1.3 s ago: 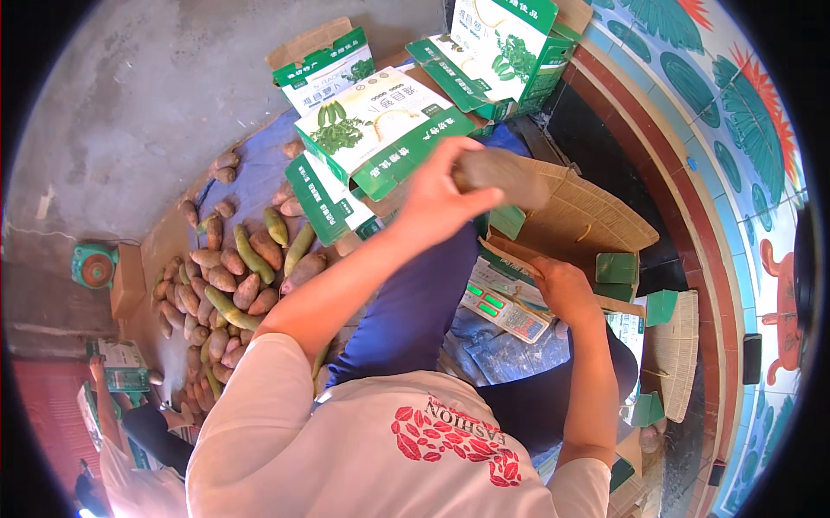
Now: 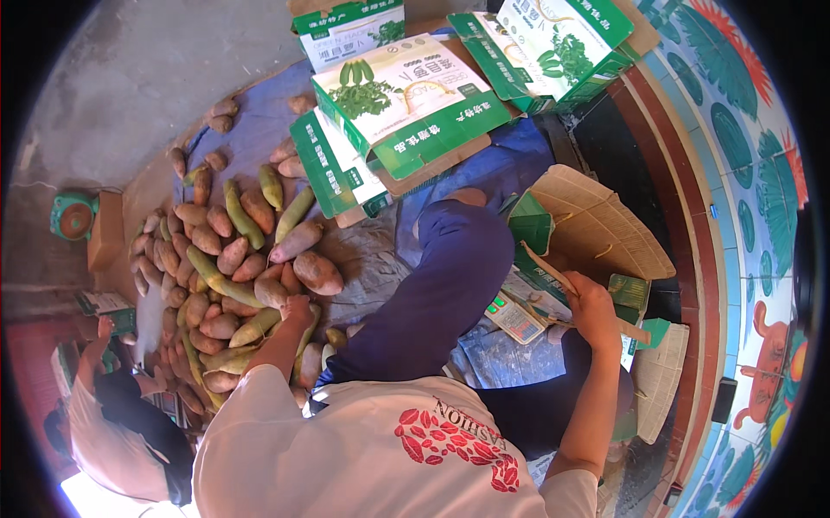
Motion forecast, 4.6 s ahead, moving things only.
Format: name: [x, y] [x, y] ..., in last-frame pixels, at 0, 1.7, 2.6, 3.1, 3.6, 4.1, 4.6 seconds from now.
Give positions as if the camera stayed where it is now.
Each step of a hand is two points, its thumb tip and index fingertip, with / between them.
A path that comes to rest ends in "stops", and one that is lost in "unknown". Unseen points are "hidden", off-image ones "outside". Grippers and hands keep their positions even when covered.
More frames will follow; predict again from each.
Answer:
left hand: [314, 309]/[311, 302] [476, 161]/[467, 135] [496, 180]/[503, 166] [319, 280]/[313, 268] [322, 326]/[312, 307] [328, 324]/[319, 301] [333, 331]/[333, 321]

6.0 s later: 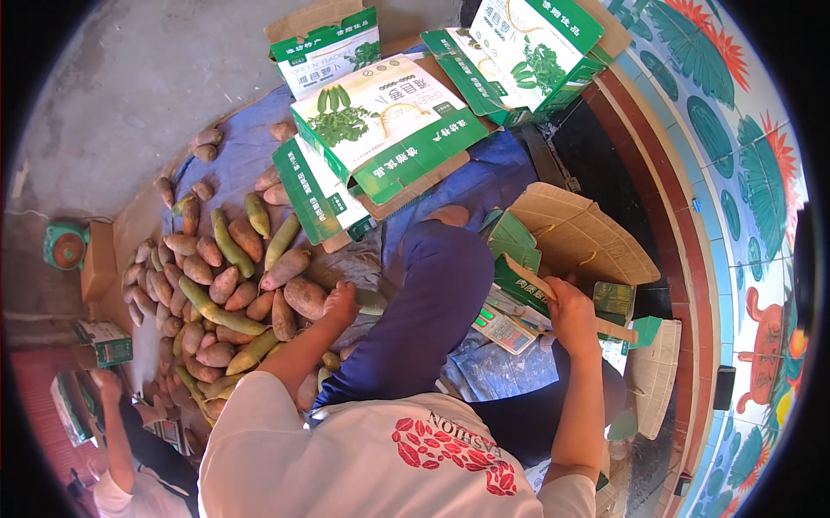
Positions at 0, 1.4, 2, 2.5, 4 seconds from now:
long green radish: [364, 302] [510, 201] [547, 269] [539, 267] [539, 267]
left hand: [361, 309]/[353, 290] [492, 213]/[486, 165] [551, 258]/[543, 231] [348, 218]/[345, 207] [311, 347]/[286, 333]
right hand: [553, 298]/[550, 282] [528, 322]/[530, 317] [535, 320]/[534, 315] [544, 312]/[542, 307] [566, 306]/[561, 286]

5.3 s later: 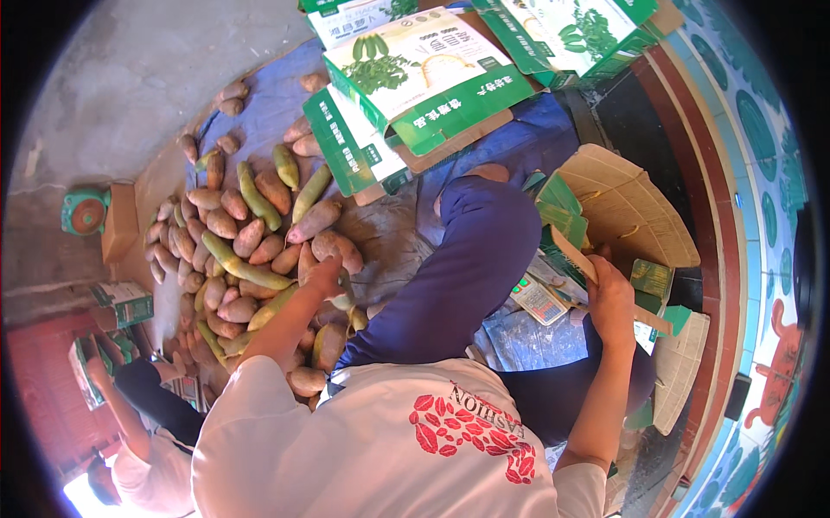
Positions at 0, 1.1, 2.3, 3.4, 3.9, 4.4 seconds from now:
long green radish: [340, 290] [597, 211] [577, 256] stops
left hand: [344, 295]/[341, 261] [602, 217]/[591, 174] [332, 286]/[334, 283] [379, 315]/[376, 300] [376, 330]/[371, 311] [388, 335]/[379, 323]
right hand: [595, 278]/[594, 260] [590, 302]/[599, 291] [621, 265]/[622, 262] [624, 271]/[625, 268] [619, 263]/[618, 261] [624, 271]/[622, 268]

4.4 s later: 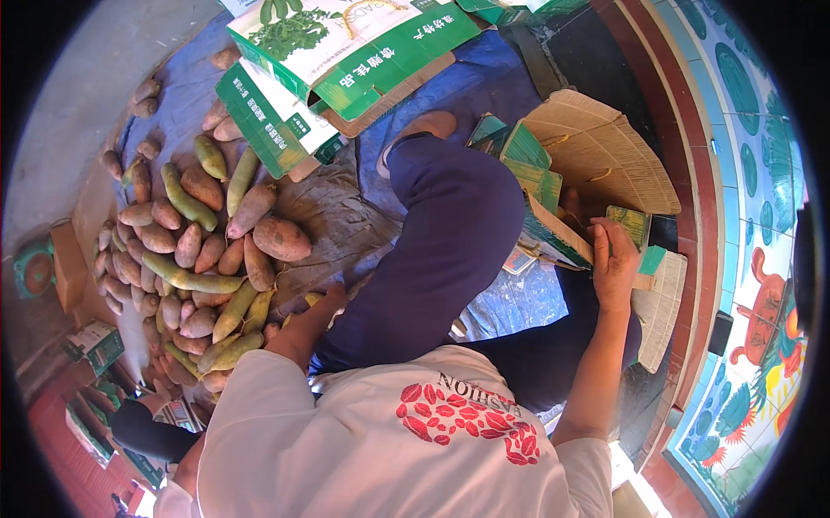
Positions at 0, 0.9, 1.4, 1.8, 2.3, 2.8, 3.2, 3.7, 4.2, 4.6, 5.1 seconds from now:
long reddish sweet potato: hidden hidden [283, 179] [465, 81] [580, 181] [569, 197] stops
left hand: [353, 307]/[342, 296] [325, 264]/[310, 251] [282, 204]/[277, 186] [436, 118]/[408, 61] [581, 199]/[572, 145] [504, 100]/[510, 62] [285, 154]/[288, 139] [283, 240]/[279, 234] [300, 252]/[297, 233] [319, 279]/[318, 262] [314, 309]/[318, 292]
right hand: [601, 226]/[599, 223] [604, 218]/[604, 214] [640, 229]/[640, 224] [645, 231]/[644, 226] [635, 231]/[636, 227] [628, 227]/[629, 223] [616, 223]/[618, 219] [607, 215]/[610, 210] [615, 228]/[614, 223] [611, 228]/[612, 226] [616, 233]/[618, 228]

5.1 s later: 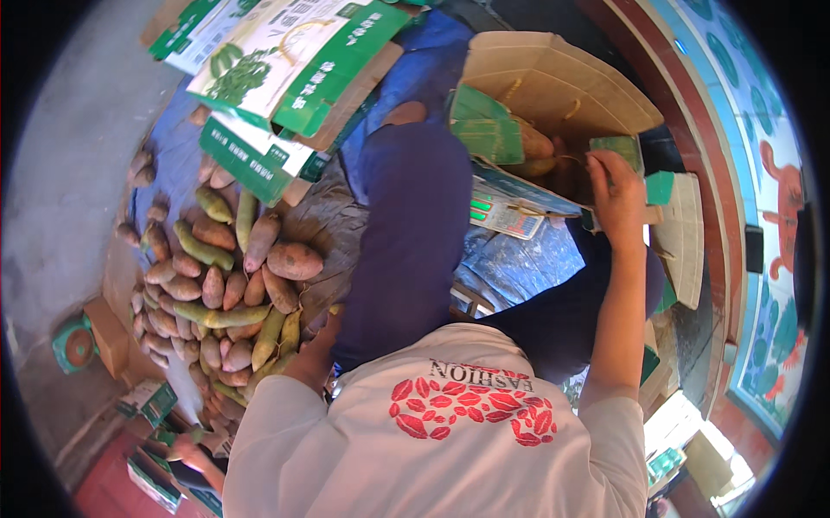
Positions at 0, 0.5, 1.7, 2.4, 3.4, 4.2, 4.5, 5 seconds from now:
small green radish: [335, 311] [335, 311] hidden [283, 239] [529, 141] stops
left hand: [348, 324]/[347, 306] [353, 336]/[334, 304] [351, 318]/[342, 303] [295, 250]/[269, 243] [486, 110]/[493, 85] [414, 28]/[408, 21] stops
right hand: [595, 161]/[596, 156] [610, 155]/[609, 151] [616, 150]/[616, 145] [632, 155]/[631, 151] [626, 147]/[625, 149] [630, 142]/[630, 142] [630, 146]/[631, 149] [637, 150]/[639, 153]

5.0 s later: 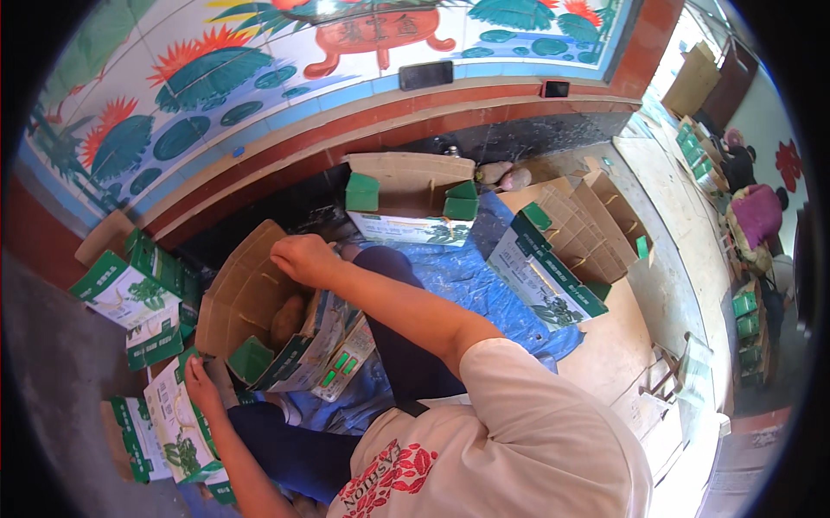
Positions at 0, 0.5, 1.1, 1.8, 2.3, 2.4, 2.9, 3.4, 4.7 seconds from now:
empty green and white carton: [558, 256] [558, 256] [558, 256] [558, 254] [551, 239] [549, 224] [516, 185] [511, 205] [502, 190]
left hand: [194, 360]/[194, 354] [195, 349]/[193, 343] [191, 354]/[189, 348] [191, 360]/[190, 355] [195, 361]/[194, 356] [196, 361]/[195, 356] [201, 361]/[197, 357] [214, 345]/[208, 342] [269, 373]/[263, 372]
right hand: [277, 262]/[282, 258] [433, 215]/[434, 214] [512, 263]/[511, 259] [535, 238]/[544, 222] [565, 209]/[570, 208] [565, 197]/[571, 197] [520, 198]/[517, 187] [488, 175]/[490, 168] [279, 259]/[279, 255]

